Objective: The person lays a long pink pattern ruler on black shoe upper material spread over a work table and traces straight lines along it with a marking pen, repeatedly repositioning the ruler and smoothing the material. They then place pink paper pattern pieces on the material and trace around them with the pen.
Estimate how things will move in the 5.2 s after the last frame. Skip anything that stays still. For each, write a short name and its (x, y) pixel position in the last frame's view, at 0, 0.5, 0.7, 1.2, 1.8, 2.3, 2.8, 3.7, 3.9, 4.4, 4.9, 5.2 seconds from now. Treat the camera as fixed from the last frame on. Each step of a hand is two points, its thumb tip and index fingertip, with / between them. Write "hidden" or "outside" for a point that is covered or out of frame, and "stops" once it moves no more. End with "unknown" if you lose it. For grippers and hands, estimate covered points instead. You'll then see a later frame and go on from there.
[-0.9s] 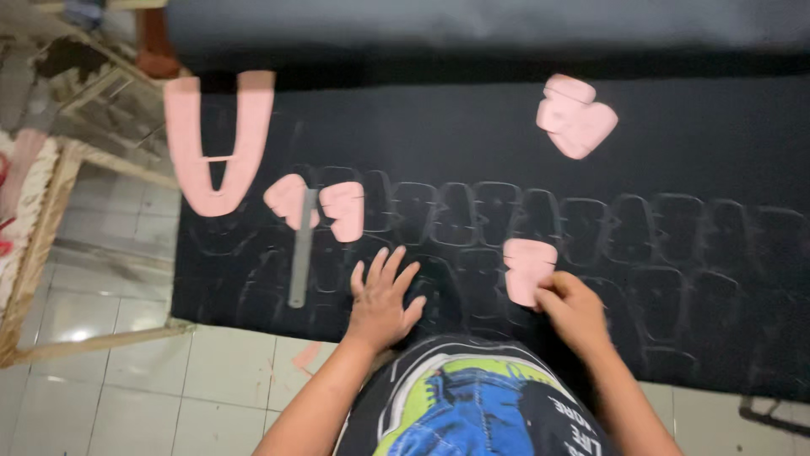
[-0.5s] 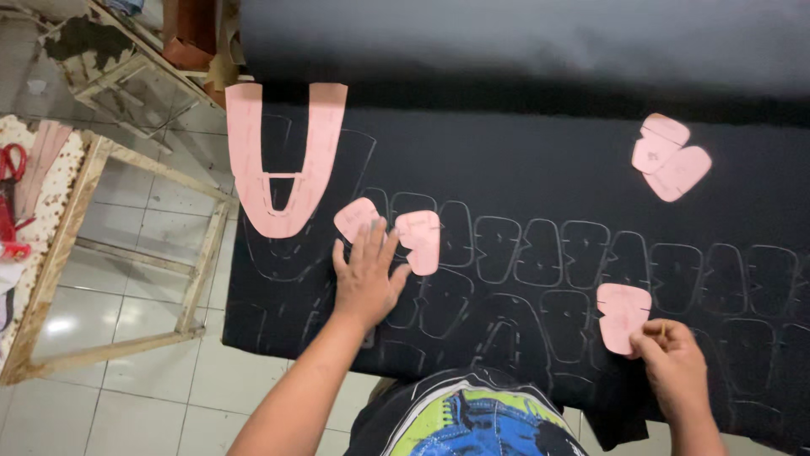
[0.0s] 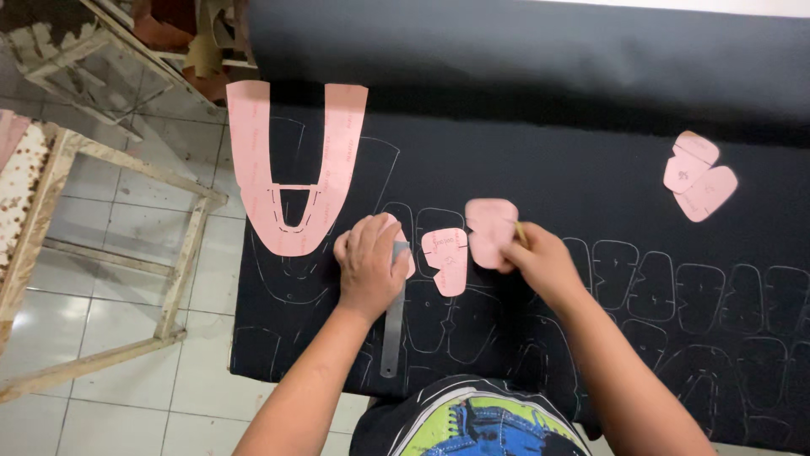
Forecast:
small pink notched paper pattern piece: (491, 232) (417, 171) (408, 175) (424, 161) (408, 168) stops
thin gold marking pen: (520, 234) (440, 168) (446, 166) (459, 162) (440, 172) (439, 176) (435, 182) (432, 183) (429, 183) hidden hidden hidden
left hand: (408, 256)/(399, 227) (417, 215)/(395, 177) (414, 209)/(394, 178) (394, 203)/(385, 178) (390, 201)/(386, 186) (387, 198)/(385, 185) (385, 198)/(383, 185) (383, 198)/(382, 185) (383, 197)/(382, 183) (421, 218)/(401, 187) (424, 232)/(419, 226) (422, 229)/(411, 191)
right hand: (502, 243)/(502, 236) (419, 170)/(435, 162) (402, 170)/(378, 135) (441, 173)/(447, 169) (424, 185)/(432, 182) (428, 200)/(430, 167) (427, 203)/(426, 175) (424, 202)/(425, 175) (422, 203)/(425, 177) (406, 148)/(409, 142) (378, 169)/(380, 172) (393, 172)/(398, 169)

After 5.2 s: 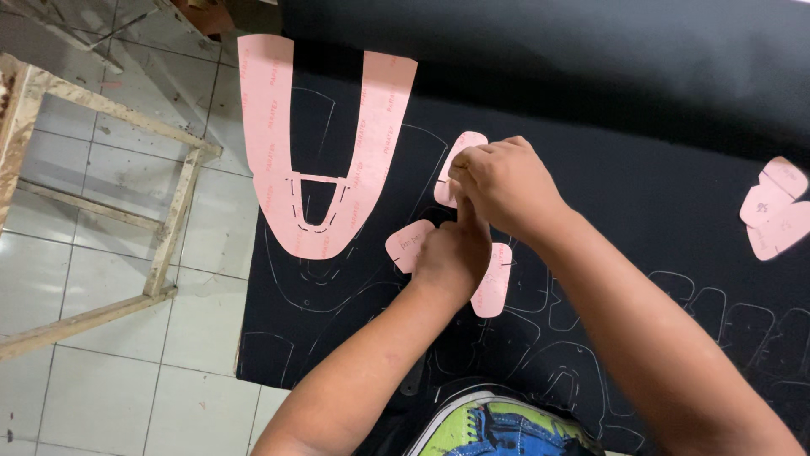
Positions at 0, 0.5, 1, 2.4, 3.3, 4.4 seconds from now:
thin gold marking pen: hidden hidden (494, 136) (492, 192) (465, 208) (507, 172)
left hand: (470, 239)/(462, 194) (472, 218)/(464, 188) (462, 198)/(471, 182) (445, 189)/(469, 180) (451, 182)/(461, 177) (444, 182)/(457, 125)
right hand: (455, 180)/(459, 175) (460, 130)/(464, 131) (494, 136)/(496, 135) (492, 200)/(495, 193) (463, 215)/(468, 209) (478, 175)/(477, 176)

